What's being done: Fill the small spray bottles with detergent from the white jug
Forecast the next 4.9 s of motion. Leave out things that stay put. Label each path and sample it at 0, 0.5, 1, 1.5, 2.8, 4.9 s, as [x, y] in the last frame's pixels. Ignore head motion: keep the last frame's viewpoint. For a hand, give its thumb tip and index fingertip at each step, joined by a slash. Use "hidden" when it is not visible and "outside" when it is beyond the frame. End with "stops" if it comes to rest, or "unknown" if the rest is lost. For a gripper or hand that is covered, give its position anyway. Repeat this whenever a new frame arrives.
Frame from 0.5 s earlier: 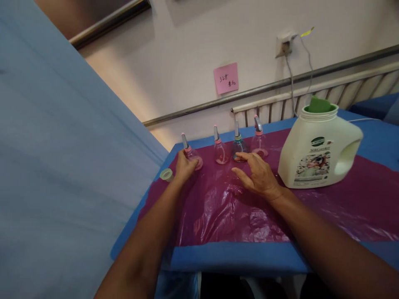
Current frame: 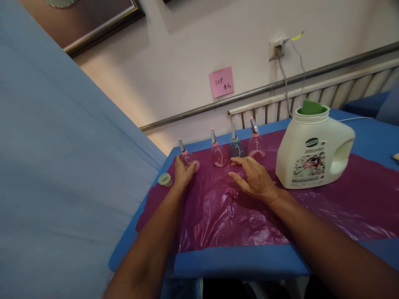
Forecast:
pink spray bottle: [218, 154] [217, 151] [222, 160] [232, 178] [233, 181] hidden
grey and pink spray head with tube: [213, 137] [214, 137] [215, 139] [231, 157] [229, 159] hidden
right hand: [230, 173]/[229, 162] [230, 171]/[228, 163] [238, 160]/[238, 153] [232, 168]/[235, 157] [233, 171]/[237, 149] unknown

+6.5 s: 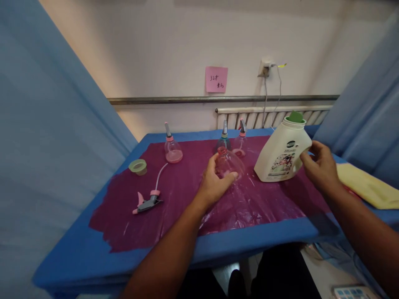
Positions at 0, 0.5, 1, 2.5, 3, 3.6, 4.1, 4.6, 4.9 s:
left hand: [235, 174]/[222, 154] [225, 177]/[216, 157] [227, 180]/[218, 159] stops

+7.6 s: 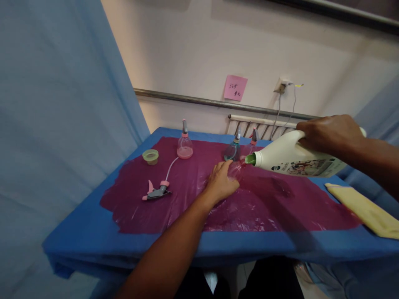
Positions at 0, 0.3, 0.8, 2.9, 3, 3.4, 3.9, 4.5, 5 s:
grey and pink spray head with tube: [157, 193] [157, 193] [157, 193] [157, 193] [157, 193] [151, 196] [232, 112] [240, 140] [238, 149]
white detergent jug: [299, 154] [299, 154] [298, 155] [291, 163] stops
right hand: [300, 138]/[304, 138] [300, 138]/[304, 137] [300, 139]/[304, 138] [177, 195]/[168, 191] [168, 192]/[161, 192] [158, 192]/[158, 196] [228, 131]/[222, 121] [235, 150]/[234, 146] [238, 157]/[236, 152]

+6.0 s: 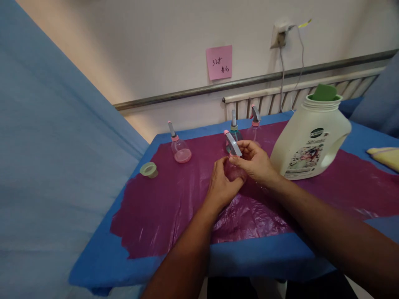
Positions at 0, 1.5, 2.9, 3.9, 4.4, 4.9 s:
right hand: [227, 159]/[233, 146] [229, 157]/[235, 151] [240, 156]/[237, 145] [243, 154]/[240, 142] [236, 159]/[233, 150] [235, 161]/[234, 148]

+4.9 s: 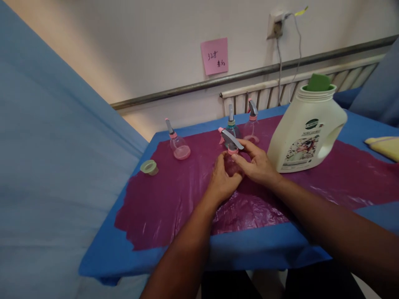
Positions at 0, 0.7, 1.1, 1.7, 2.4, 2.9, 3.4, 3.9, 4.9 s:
pink spray bottle: [233, 164] [233, 166] [217, 148] [202, 145] [201, 141] stops
grey and pink spray head with tube: [231, 140] [232, 140] [211, 122] [198, 124] [195, 120] stops
teal spray bottle: [232, 130] [232, 130] [232, 130] [232, 130] [229, 137] [228, 149] [231, 163] stops
right hand: [232, 156]/[230, 143] [228, 155]/[230, 145] [208, 138]/[214, 131] [195, 134]/[200, 128] [227, 125]/[237, 109] [225, 137]/[227, 129] [227, 155]/[231, 141] [228, 157]/[232, 133] [231, 157]/[236, 129]

